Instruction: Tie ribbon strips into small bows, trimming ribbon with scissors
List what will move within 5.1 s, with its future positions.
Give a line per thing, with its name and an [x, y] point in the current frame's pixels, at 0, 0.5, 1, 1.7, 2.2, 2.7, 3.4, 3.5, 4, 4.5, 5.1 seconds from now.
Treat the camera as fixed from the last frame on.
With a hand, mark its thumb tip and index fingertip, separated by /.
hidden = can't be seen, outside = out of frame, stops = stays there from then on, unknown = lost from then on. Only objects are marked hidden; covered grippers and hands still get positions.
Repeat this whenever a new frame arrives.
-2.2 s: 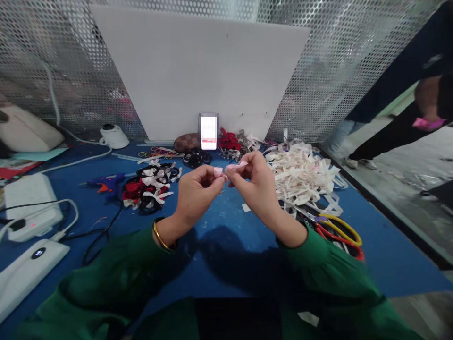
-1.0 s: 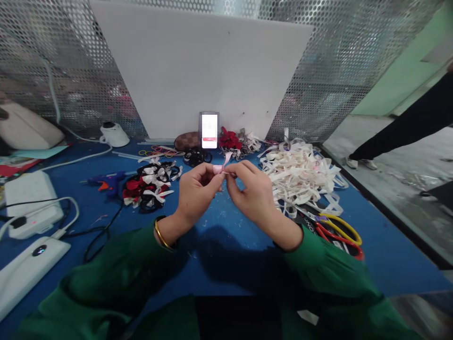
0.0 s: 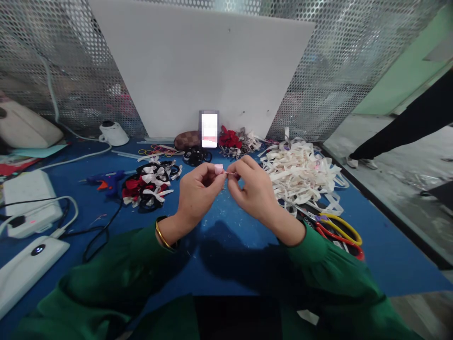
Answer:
left hand: [226, 175]/[224, 174] [226, 172]/[223, 176] [225, 167]/[223, 173] [227, 167]/[222, 169] [229, 170]/[223, 166] [227, 171]/[226, 166] [225, 180]/[230, 170] [224, 180]/[229, 172] [225, 181]/[224, 179] [227, 178]/[227, 180] [230, 181]/[228, 183]

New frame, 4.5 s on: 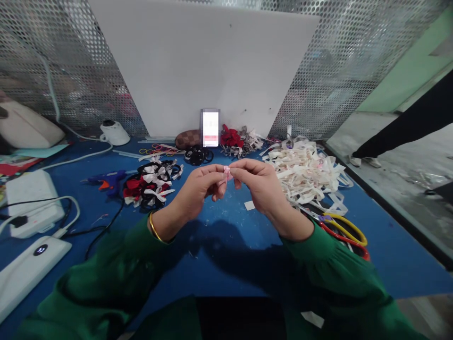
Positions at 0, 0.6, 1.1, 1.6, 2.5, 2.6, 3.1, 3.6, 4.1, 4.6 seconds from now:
pink ribbon strip: [227, 174] [230, 174] [223, 178] [232, 176] [230, 183] [228, 185] [225, 185] [233, 174] [230, 171] [228, 166]
left hand: [229, 177]/[229, 180] [232, 181]/[230, 183] [231, 179]/[226, 186] [236, 179]/[231, 184] [237, 183]/[233, 188] [236, 183]/[232, 188] [232, 182]/[231, 187] [239, 181]/[240, 176] [234, 171]/[239, 166] [224, 169]/[233, 153]
right hand: [229, 170]/[228, 172] [233, 171]/[231, 175] [235, 174]/[223, 170] [233, 169]/[234, 175] [232, 170]/[235, 177] [227, 180]/[233, 178] [231, 176]/[228, 183] [235, 177]/[235, 155] [236, 169]/[243, 183] [245, 163]/[249, 176]

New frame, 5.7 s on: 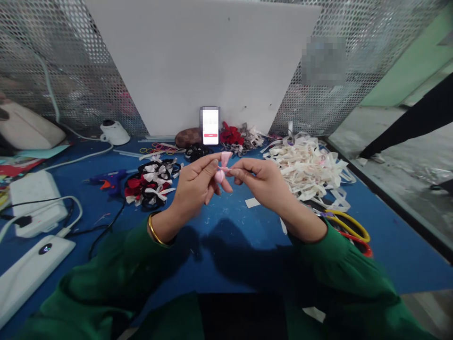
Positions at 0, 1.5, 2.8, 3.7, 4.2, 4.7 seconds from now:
left hand: [221, 159]/[231, 155] [225, 165]/[222, 169] [221, 164]/[222, 170] [216, 155]/[214, 167] [213, 151]/[219, 168] [216, 161]/[222, 170]

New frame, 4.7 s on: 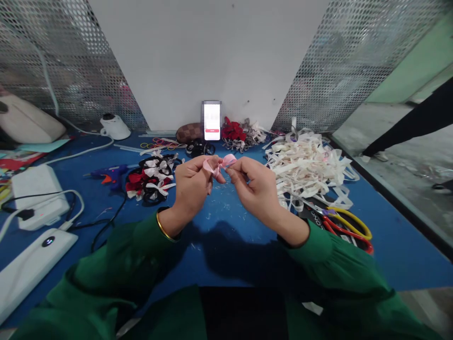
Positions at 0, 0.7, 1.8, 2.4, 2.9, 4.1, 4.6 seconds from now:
pink ribbon strip: [220, 165] [220, 164] [241, 177] [242, 192] [239, 188] stops
left hand: [218, 156]/[224, 166] [218, 154]/[224, 165] [236, 180]/[246, 172] [248, 191]/[247, 199] [243, 184]/[240, 192] [244, 180]/[235, 189] [245, 180]/[235, 189]
right hand: [231, 169]/[235, 182] [230, 169]/[234, 182] [255, 181]/[251, 185] [251, 184]/[248, 189] [244, 187]/[243, 200] [238, 192]/[239, 194] [240, 191]/[243, 204]

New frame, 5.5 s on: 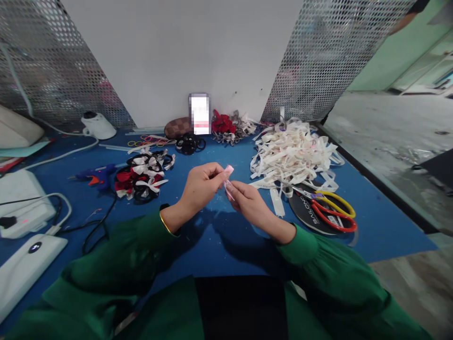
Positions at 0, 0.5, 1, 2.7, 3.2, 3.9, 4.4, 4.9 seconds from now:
pink ribbon strip: [228, 178] [228, 177] [231, 179] [206, 152] [189, 145] [201, 153] [204, 155] [200, 152]
red and yellow handled scissors: [323, 202] [323, 202] [323, 202] hidden [241, 236] [252, 221] [253, 217] [274, 212]
left hand: [235, 170]/[225, 184] [235, 172]/[223, 182] [238, 178]/[228, 186] [217, 149]/[211, 161] [197, 137]/[196, 154] [211, 149]/[205, 164] [215, 151]/[208, 168] [211, 147]/[204, 163]

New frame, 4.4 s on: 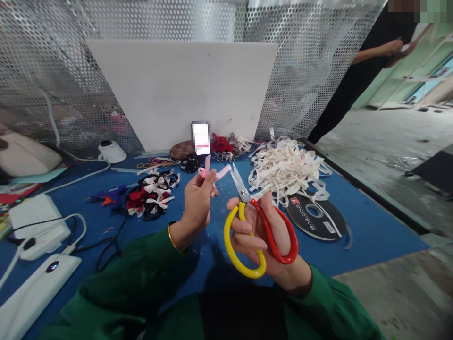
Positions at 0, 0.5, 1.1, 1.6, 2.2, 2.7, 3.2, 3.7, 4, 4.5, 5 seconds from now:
pink ribbon strip: [210, 172] [207, 169] [207, 171] [217, 176] [230, 190] [232, 192] [234, 188] [220, 176] [220, 174] [220, 176] [217, 172]
red and yellow handled scissors: [252, 216] [266, 210] [250, 220] [260, 198] [259, 195] [271, 196] [282, 192] [258, 226] [253, 230] stops
left hand: [219, 168]/[213, 182] [216, 165]/[210, 178] [213, 162]/[212, 174] [220, 167]/[222, 180] [235, 186]/[232, 196] [239, 185]/[233, 196] [239, 192]/[231, 197] [226, 176]/[219, 178] [225, 176]/[219, 177] [225, 175]/[219, 178] [222, 171]/[216, 175]
right hand: [264, 190]/[233, 206] [284, 190]/[246, 194] [255, 206]/[232, 210] [238, 203]/[247, 187] [239, 200]/[246, 185] [254, 200]/[258, 184] [263, 192]/[270, 177] [257, 223]/[234, 217] [252, 228]/[230, 228] [247, 230]/[229, 231] [252, 227]/[232, 226]

